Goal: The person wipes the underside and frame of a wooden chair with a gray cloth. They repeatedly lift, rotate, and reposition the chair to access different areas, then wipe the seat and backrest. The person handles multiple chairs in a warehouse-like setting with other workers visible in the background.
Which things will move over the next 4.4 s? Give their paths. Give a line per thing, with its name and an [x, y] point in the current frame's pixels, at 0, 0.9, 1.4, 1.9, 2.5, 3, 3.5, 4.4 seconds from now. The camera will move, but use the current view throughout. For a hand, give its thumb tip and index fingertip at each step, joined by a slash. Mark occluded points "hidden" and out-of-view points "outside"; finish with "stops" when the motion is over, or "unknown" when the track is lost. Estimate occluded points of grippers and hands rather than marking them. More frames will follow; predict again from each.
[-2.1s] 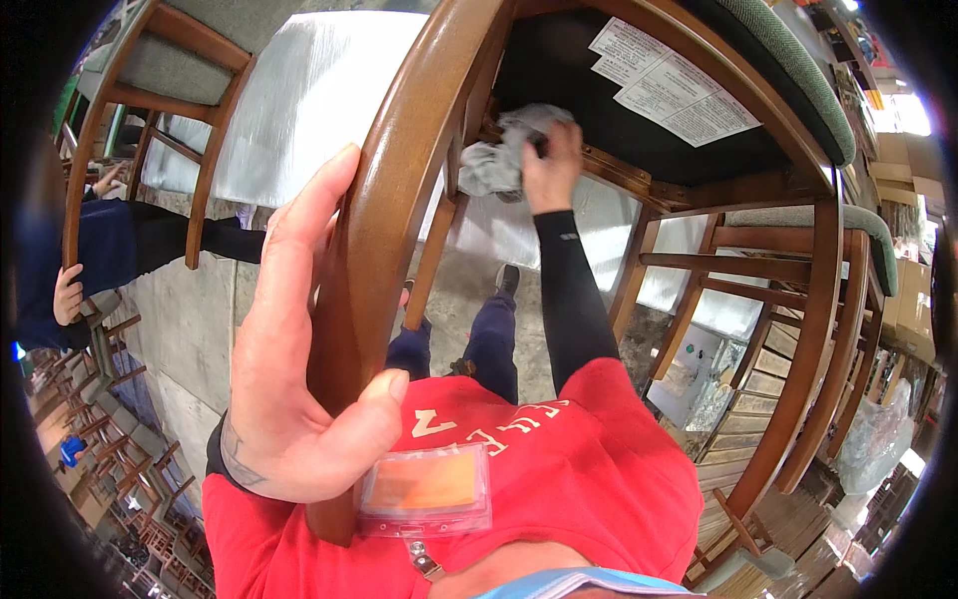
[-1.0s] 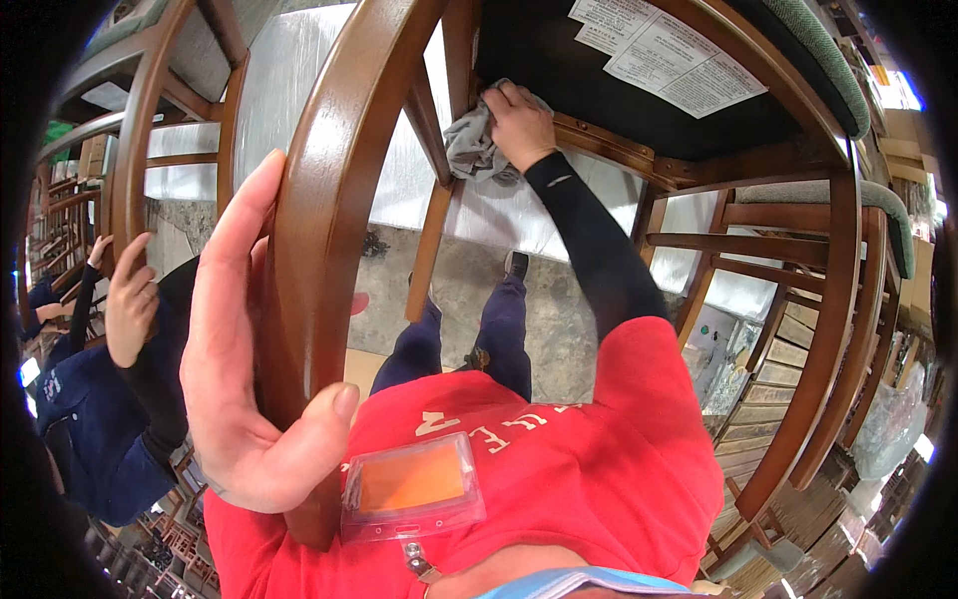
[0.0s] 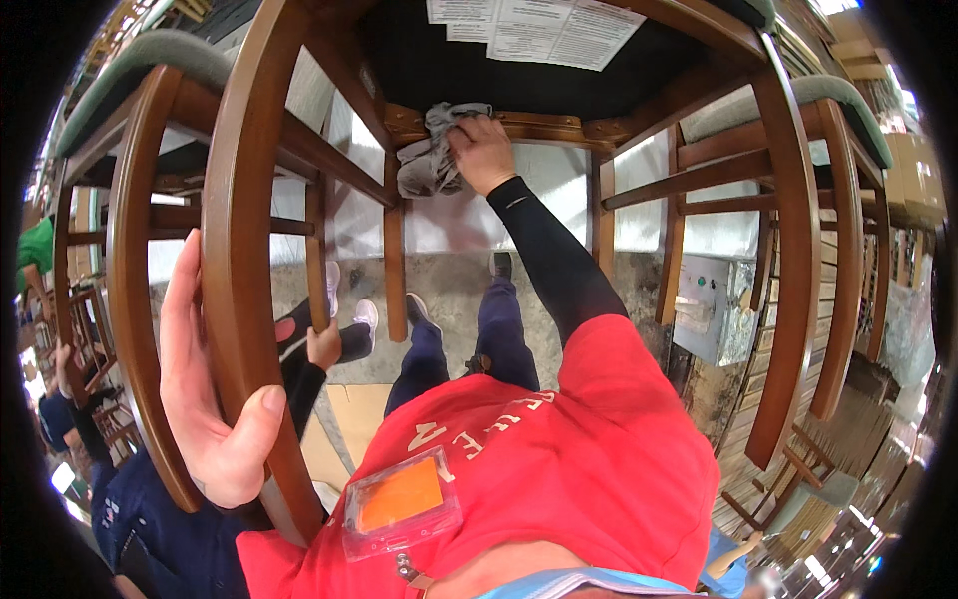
gray cloth: [437, 153] [514, 169] [538, 167] [548, 159] [555, 152] [575, 74] [617, 66] [590, 56]
wooden chair with green seat: [501, 90] [551, 96] [550, 94] [560, 91] [550, 79] [533, 70] [544, 66] [537, 62]
left hand: [271, 393]/[191, 236] [269, 382]/[178, 227] [273, 381]/[193, 221] [269, 372]/[191, 214] [266, 376]/[198, 200] [249, 351]/[198, 186] [247, 340]/[198, 177] [250, 336]/[203, 175]
right hand: [458, 147]/[452, 132] [560, 169]/[575, 163] [596, 146]/[616, 144] [592, 147]/[596, 127] [580, 143]/[587, 147] [695, 48]/[677, 31] [691, 45]/[673, 28] [687, 40]/[667, 13]

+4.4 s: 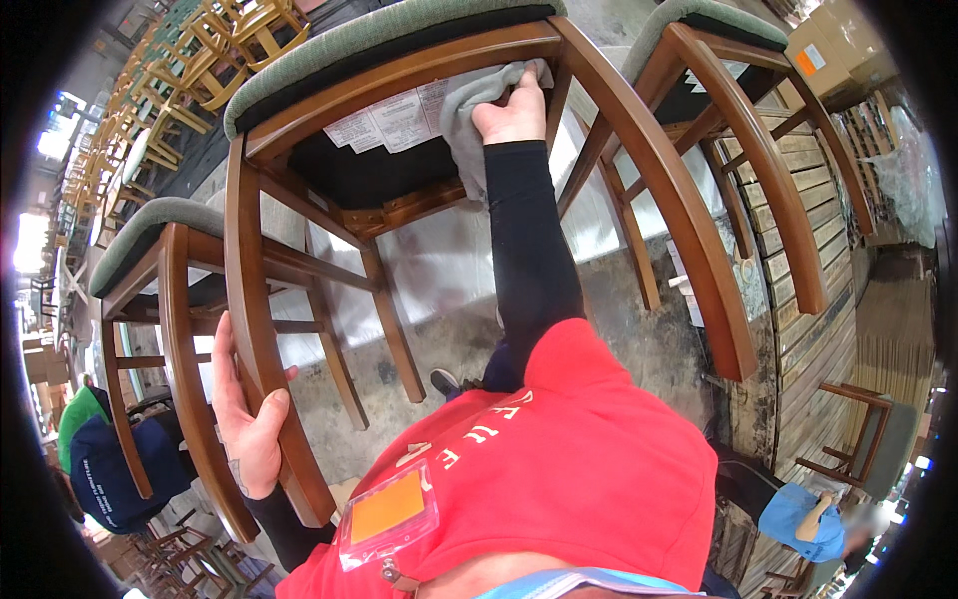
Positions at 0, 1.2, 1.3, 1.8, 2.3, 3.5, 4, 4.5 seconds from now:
gray cloth: [470, 120] [321, 156] [327, 156] [277, 186] [320, 170] [442, 225] hidden hidden
wooden chair with green seat: [401, 168] [410, 175] [413, 173] [390, 186] [419, 174] [413, 163] [416, 211] [517, 152]
left hand: [277, 397]/[227, 310] [291, 386]/[238, 303] [292, 384]/[237, 301] [291, 391]/[240, 312] [287, 386]/[236, 305] [289, 395]/[237, 314] [299, 336]/[250, 267] [211, 373]/[183, 335]
right hand: [541, 62]/[515, 48] [302, 141]/[313, 149] [299, 161]/[313, 162] [286, 192]/[287, 179] [303, 189]/[312, 182] [456, 247]/[449, 235] [473, 311]/[463, 298] [700, 415]/[696, 413]

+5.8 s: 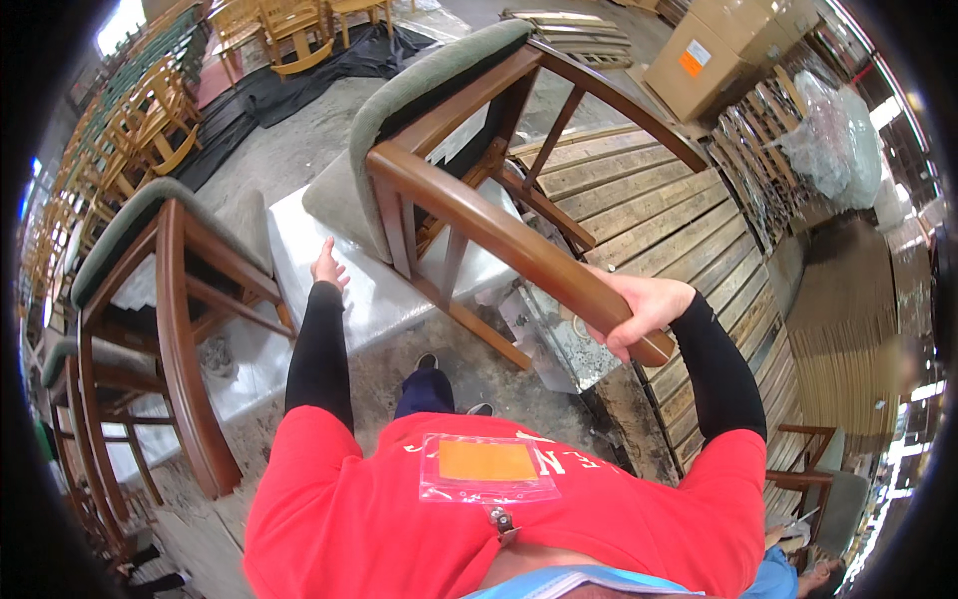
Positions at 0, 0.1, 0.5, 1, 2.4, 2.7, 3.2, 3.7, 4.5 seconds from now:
wooden chair with green seat: [172, 299] [172, 299] [172, 299] [172, 299] [172, 299] [172, 299] [172, 299] [178, 303] [401, 175]
wooden chair with green seat: [449, 165] [443, 157] [449, 180] [489, 177] [766, 242] stops
left hand: [330, 229]/[325, 249] [327, 226]/[322, 253] [345, 203]/[363, 209] [354, 219]/[368, 219] [512, 418]/[502, 422] [326, 522]/[329, 530] [169, 504]/[169, 505] [124, 477]/[124, 473] [321, 367]/[302, 353]
right hand: [611, 353]/[555, 274] [617, 352]/[556, 276] [498, 103]/[496, 117] [582, 117]/[575, 118] [751, 304]/[744, 312] [637, 356]/[633, 371] [315, 283]/[307, 294] [185, 327]/[191, 335] [578, 121]/[536, 130]

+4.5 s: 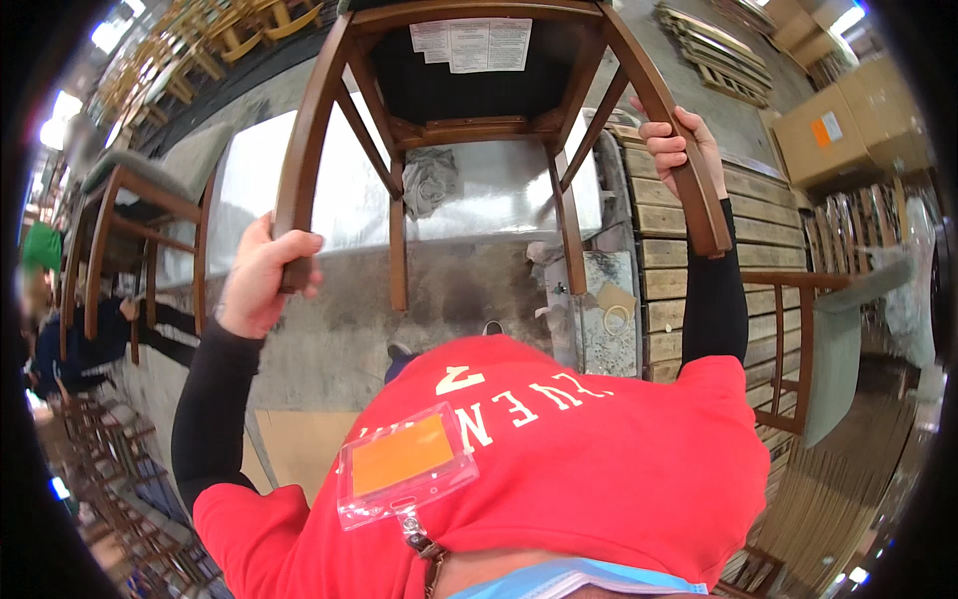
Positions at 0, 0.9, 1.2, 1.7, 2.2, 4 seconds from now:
gray cloth: [430, 180] [430, 180] [430, 180] [430, 180] [430, 180] [480, 154]
wooden chair with green seat: [472, 93] [441, 85] stops
wooden chair with green seat: [142, 210] [142, 210] [143, 215] [147, 200] [195, 177] [267, 133]
left hand: [311, 239]/[304, 222] [87, 259]/[83, 258] [69, 306]/[62, 309] [91, 306]/[85, 302] [104, 319]/[104, 300] [125, 287]/[129, 267]
right hand: [674, 106]/[626, 99] [371, 293]/[373, 302] [134, 267]/[143, 280] [114, 223]/[120, 229] [180, 186]/[188, 194] [347, 239]/[411, 144]

